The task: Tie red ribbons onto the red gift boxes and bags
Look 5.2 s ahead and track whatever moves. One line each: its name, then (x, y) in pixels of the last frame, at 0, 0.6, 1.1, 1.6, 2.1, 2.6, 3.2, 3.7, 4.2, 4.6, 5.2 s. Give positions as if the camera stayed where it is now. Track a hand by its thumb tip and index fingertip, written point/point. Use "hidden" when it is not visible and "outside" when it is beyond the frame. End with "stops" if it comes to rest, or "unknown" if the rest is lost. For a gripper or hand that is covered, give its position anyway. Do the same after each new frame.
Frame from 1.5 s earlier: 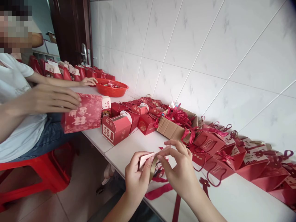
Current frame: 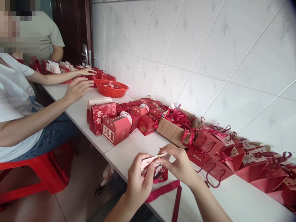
red and cream gift box with wedding couple picture: (155, 168) (157, 164) (181, 151) (174, 164) (160, 167) (157, 173) (154, 180) (158, 184) (155, 182) (156, 183) (155, 187)
tan handle strap: (156, 160) (153, 159) (175, 148) (168, 157) (133, 182) (144, 206) (137, 200) (139, 221) (144, 221) (145, 193) (147, 198)
red satin ribbon: (162, 191) (158, 190) (155, 176) (136, 159) stops
left hand: (154, 164)/(153, 160) (150, 161)/(149, 151) (147, 158)/(148, 155) (152, 163)/(152, 165) (106, 178)/(94, 181) (139, 181)/(152, 172) (143, 181)/(148, 176) (152, 204)/(156, 203) (150, 206)/(156, 216) (148, 179)/(150, 177) (154, 191)/(153, 190)
right hand: (158, 160)/(160, 158) (161, 152)/(167, 154) (194, 146)/(201, 148) (185, 156)/(192, 162) (174, 177)/(171, 192) (172, 187)/(169, 208) (167, 192)/(166, 209) (159, 217)/(153, 221) (162, 203)/(156, 209) (169, 193)/(163, 198) (163, 196)/(162, 200)

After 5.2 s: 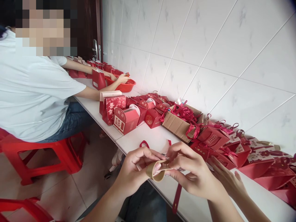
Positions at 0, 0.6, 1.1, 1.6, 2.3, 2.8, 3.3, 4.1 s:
red and cream gift box with wedding couple picture: (162, 164) (162, 164) (160, 165) (160, 162) (161, 161) (161, 158) (167, 159) hidden
tan handle strap: (155, 171) (158, 173) (157, 176) (156, 171) (153, 169) (153, 166) (155, 153) hidden
left hand: (161, 166)/(160, 166) (163, 167)/(163, 167) (161, 174)/(162, 168) (161, 165)/(161, 155) (159, 162)/(159, 158) (159, 157)/(151, 150) (161, 148)/(151, 138) (154, 142)/(152, 139)
right hand: (169, 172)/(167, 173) (169, 170)/(169, 173) (167, 170)/(166, 170) (165, 165)/(170, 165) (164, 163)/(164, 158) (162, 160)/(164, 160) (172, 157)/(169, 146) unknown

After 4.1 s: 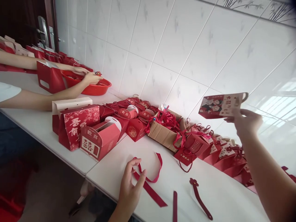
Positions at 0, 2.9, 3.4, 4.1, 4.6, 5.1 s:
red floral gift box: (79, 125) (79, 125) (33, 124) (150, 169) (143, 173) (134, 174)
left hand: (144, 168)/(141, 161) (65, 130)/(45, 123) (3, 125)/outside (148, 163)/(120, 143) (142, 161)/(138, 151) (131, 173)/(129, 172)

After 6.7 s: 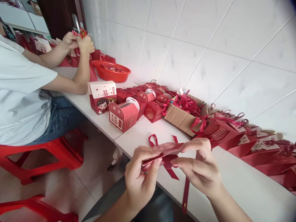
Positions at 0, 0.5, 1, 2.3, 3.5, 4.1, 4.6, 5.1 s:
red floral gift box: (161, 154) (163, 157) (167, 156) (168, 155) (164, 159) (164, 163) (167, 167) (174, 174)
dark red strap with flower end: (168, 162) (173, 170) (178, 188) (173, 183) (172, 156) (175, 160) (171, 158) (156, 161)
left hand: (156, 161)/(160, 157) (159, 151)/(160, 143) (171, 183)/(181, 178) (159, 169)/(168, 180) (162, 154)/(165, 150) (167, 161)/(171, 155) (165, 157)/(157, 142) (138, 155)/(141, 157)
right hand: (181, 159)/(173, 164) (186, 164)/(177, 173) (186, 188)/(177, 192) (184, 183)/(175, 186) (178, 154)/(174, 156) (178, 154)/(178, 154) (175, 158)/(181, 161) (182, 168)/(188, 172)

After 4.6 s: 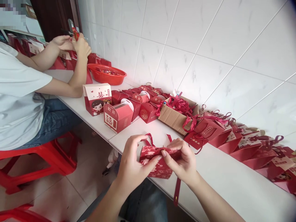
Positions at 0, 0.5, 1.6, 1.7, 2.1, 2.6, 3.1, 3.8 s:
red floral gift box: (157, 162) (162, 166) (153, 171) (154, 170) (155, 169) (155, 169) (161, 156) (159, 156)
dark red strap with flower end: (160, 152) (144, 154) (154, 187) (154, 186) (154, 183) (153, 181) (158, 189) (150, 173)
left hand: (155, 152)/(148, 139) (129, 150)/(132, 152) (156, 180)/(165, 173) (157, 178)/(165, 171) (159, 178)/(163, 169) (158, 176)/(163, 170) (160, 187)/(171, 178) (156, 179)/(159, 165)
right hand: (164, 152)/(169, 155) (169, 160)/(173, 162) (170, 177)/(171, 178) (170, 176)/(171, 179) (170, 176)/(171, 179) (168, 178)/(169, 180) (177, 173)/(172, 178) (170, 170)/(166, 176)

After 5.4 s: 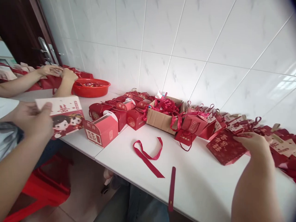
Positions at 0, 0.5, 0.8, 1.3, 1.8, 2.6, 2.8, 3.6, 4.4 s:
red and cream gift box with cartoon bride and groom: hidden (116, 140) (146, 162) (144, 170) (145, 166) (145, 168) (143, 168) (139, 167) (139, 166)
straight dark red strap: (172, 188) (172, 188) (172, 188) (172, 188) (172, 188) (172, 190) (169, 187) (140, 169) (127, 168)
right hand: (232, 135)/(238, 137) (228, 124)/(232, 120) (177, 147)/(172, 139) (156, 153)/(152, 154) (184, 194)/(176, 200) (180, 204)/(171, 203) (182, 183)/(175, 183) (152, 165)/(141, 171) (148, 186)/(140, 189)

